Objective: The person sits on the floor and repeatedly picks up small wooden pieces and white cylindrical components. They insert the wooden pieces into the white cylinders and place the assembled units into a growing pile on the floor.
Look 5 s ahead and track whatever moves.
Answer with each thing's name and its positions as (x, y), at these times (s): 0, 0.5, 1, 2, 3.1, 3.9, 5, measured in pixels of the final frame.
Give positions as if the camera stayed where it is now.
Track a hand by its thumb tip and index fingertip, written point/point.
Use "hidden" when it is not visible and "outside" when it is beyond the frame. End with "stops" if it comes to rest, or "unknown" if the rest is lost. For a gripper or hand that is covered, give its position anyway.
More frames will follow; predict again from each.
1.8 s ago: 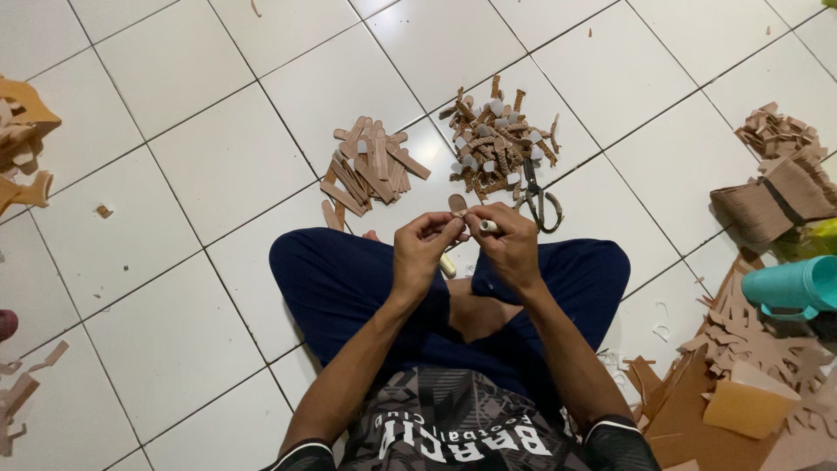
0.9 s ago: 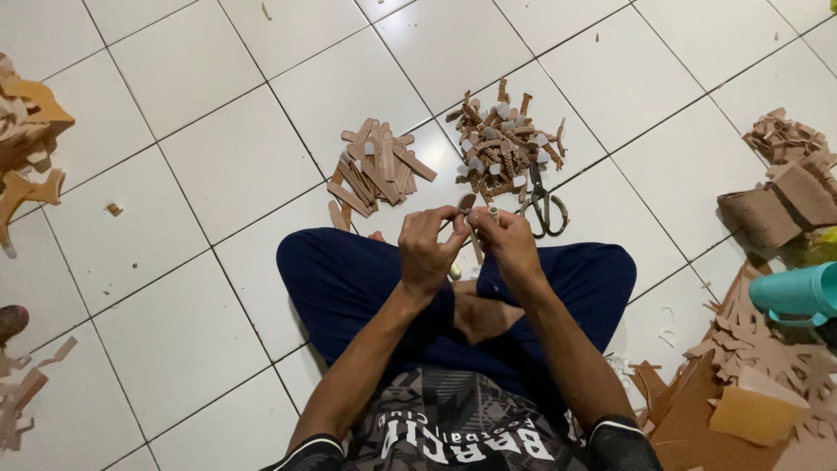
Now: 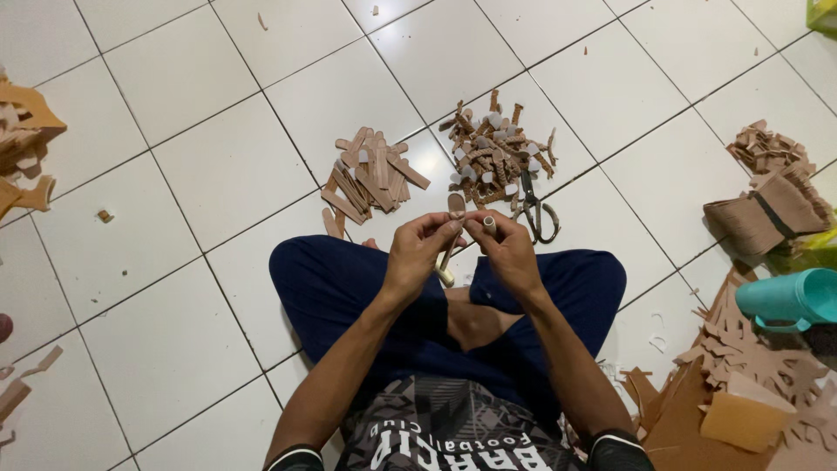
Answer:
white cylindrical hand tool: (489, 225) (490, 217) (500, 232) (482, 248) (482, 246) (477, 244) (477, 234)
left hand: (456, 226)/(463, 221) (457, 236)/(457, 226) (452, 226)/(455, 220) (454, 233)/(460, 237) (457, 240)/(460, 229) (451, 240)/(446, 232) (452, 239)/(444, 231)
right hand: (467, 225)/(460, 219) (465, 214)/(462, 232) (480, 224)/(475, 214) (466, 233)/(470, 230) (465, 239)/(466, 229) (461, 237)/(462, 233) (457, 235)/(453, 245)

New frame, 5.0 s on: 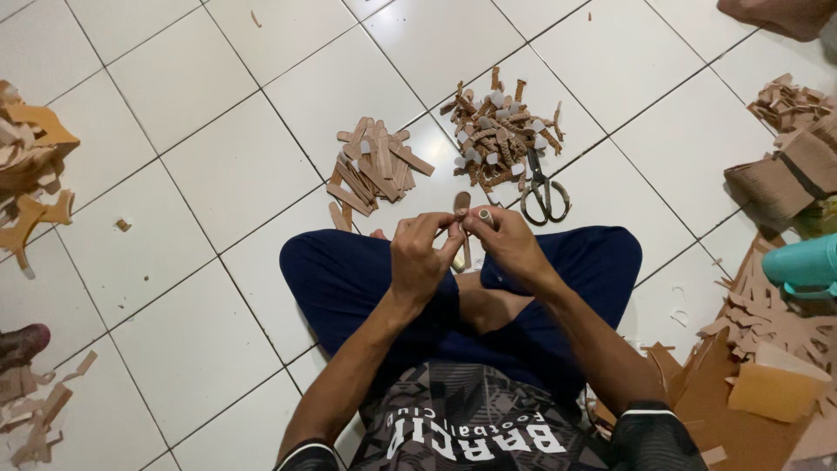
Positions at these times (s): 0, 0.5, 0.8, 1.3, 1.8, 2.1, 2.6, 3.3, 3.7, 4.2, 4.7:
tan leather strap with rounded end: (462, 215) (458, 215) (449, 207) (454, 207) (454, 216) (459, 215) (457, 211) (455, 206) (414, 202) (459, 218) (463, 205)
white cylindrical hand tool: (484, 217) (488, 217) (485, 224) (483, 225) (471, 239) (486, 226) (484, 226) (483, 217) (518, 223) (487, 235) (500, 230)
left hand: (458, 225)/(450, 216) (456, 230)/(459, 225) (449, 219)/(452, 216) (452, 220)/(451, 213) (452, 223)/(459, 228) (455, 224)/(454, 215) (456, 228)/(457, 215) (457, 220)/(453, 214) (420, 213)/(421, 206) (457, 234)/(458, 230) (459, 225)/(463, 215)
right hand: (464, 219)/(460, 230) (468, 221)/(461, 214) (460, 219)/(452, 209) (461, 224)/(461, 216) (460, 233)/(467, 223) (464, 222)/(463, 221) (465, 226)/(465, 220) (464, 216)/(461, 222) (492, 215)/(493, 225) (466, 236)/(462, 234) (471, 223)/(467, 220)

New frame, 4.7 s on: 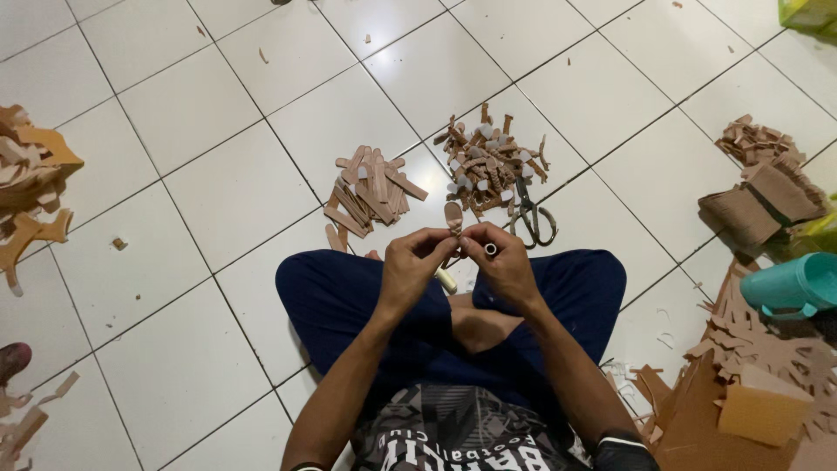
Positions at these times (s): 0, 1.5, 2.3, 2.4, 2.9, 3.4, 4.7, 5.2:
tan leather strap with rounded end: (455, 225) (454, 236) (440, 241) (435, 236) (424, 214) (438, 213) (432, 221) (431, 228)
white cylindrical hand tool: (490, 249) (492, 264) (486, 267) (482, 263) (468, 235) (473, 229) (474, 254) (467, 253)
left hand: (452, 243)/(455, 234) (458, 257)/(460, 241) (443, 263)/(439, 249) (438, 261)/(435, 249) (432, 232)/(437, 228) (435, 240)/(430, 232) (430, 240)/(430, 239) (431, 248)/(429, 246)
right hand: (463, 242)/(459, 240) (467, 252)/(466, 242) (456, 257)/(453, 248) (453, 253)/(453, 247) (442, 228)/(439, 230) (445, 222)/(439, 218) (441, 241)/(437, 235) (440, 248)/(441, 241)

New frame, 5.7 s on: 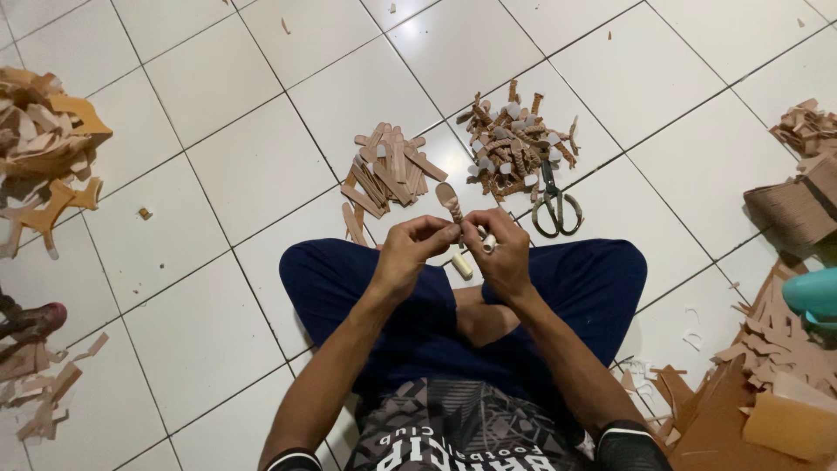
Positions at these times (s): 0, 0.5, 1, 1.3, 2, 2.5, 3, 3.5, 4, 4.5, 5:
left hand: (451, 232)/(458, 231) (446, 227)/(452, 219) (452, 231)/(450, 222) (453, 235)/(451, 227) (459, 238)/(460, 233) (451, 234)/(453, 230) (457, 242)/(455, 236) (457, 244)/(457, 249) (458, 238)/(460, 235) stops
right hand: (464, 225)/(469, 222) (456, 234)/(456, 224) (461, 232)/(460, 225) (466, 231)/(469, 222) (469, 229)/(468, 225) (465, 232)/(459, 228) (467, 243)/(467, 239) (464, 254)/(473, 240) (471, 234)/(466, 231) (466, 245)/(465, 239) (467, 239)/(465, 233)

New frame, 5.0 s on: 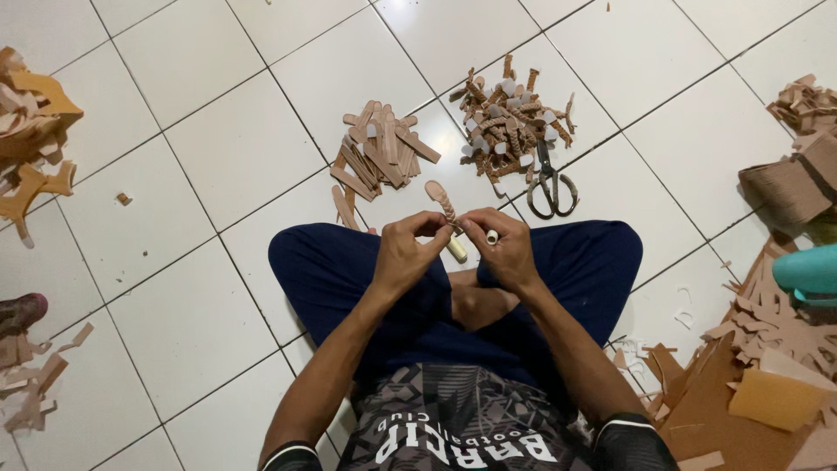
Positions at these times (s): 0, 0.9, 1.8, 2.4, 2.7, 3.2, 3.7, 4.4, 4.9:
tan leather strap with rounded end: (445, 205) (443, 207) (444, 205) (443, 206) (453, 230) (444, 232) (447, 224) (416, 223) (416, 220)
white cylindrical hand tool: (492, 238) (490, 231) (487, 233) (487, 234) (478, 241) (511, 216) (491, 254) (493, 262) (500, 269)
left hand: (450, 227)/(448, 220) (447, 229)/(452, 224) (451, 226)/(456, 227) (456, 233)/(449, 219) (456, 236)/(450, 222) (449, 234)/(447, 228) (451, 227)/(448, 219) (420, 215)/(425, 213) (417, 213)/(421, 211)
right hand: (461, 223)/(459, 216) (455, 225)/(450, 223) (460, 223)/(458, 220) (464, 224)/(463, 219) (462, 235)/(464, 227) (480, 207)/(472, 220) (468, 247)/(468, 243) (463, 249)/(464, 244) (469, 256)/(470, 251)

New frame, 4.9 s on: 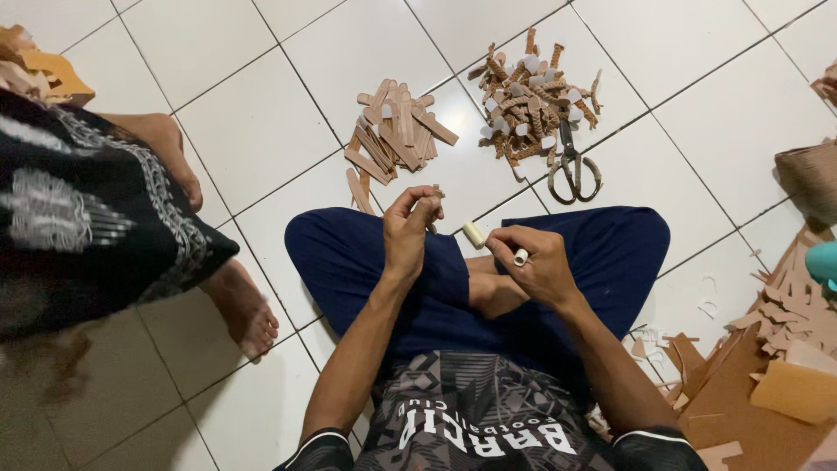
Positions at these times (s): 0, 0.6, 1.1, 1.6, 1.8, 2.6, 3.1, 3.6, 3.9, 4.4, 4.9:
tan leather strap with rounded end: (434, 205) (475, 241) (453, 213) (495, 254) (461, 218) (480, 188) (476, 201) (446, 219) (453, 182) (455, 191) (464, 207)
white cylindrical hand tool: (521, 256) (522, 244) (502, 262) (519, 214) (489, 229) (501, 179) (487, 177) (457, 226) (492, 212) (550, 202) (508, 203)
left hand: (435, 197)/(439, 196) (478, 247)/(478, 235) (460, 223)/(459, 215) (486, 256)/(483, 245) (476, 218)/(471, 209) (487, 196)/(479, 137) (482, 210)/(476, 141) (479, 227)/(477, 158) (460, 187)/(437, 146) (462, 196)/(454, 189) (459, 217)/(445, 185)
right hand: (489, 242)/(490, 238) (493, 242)/(489, 236) (481, 244)/(477, 235) (484, 217)/(488, 224) (473, 225)/(486, 228) (502, 193)/(503, 173) (498, 180)/(499, 169) (464, 234)/(450, 212) (488, 214)/(483, 202) (528, 202)/(514, 180) (483, 213)/(480, 196)

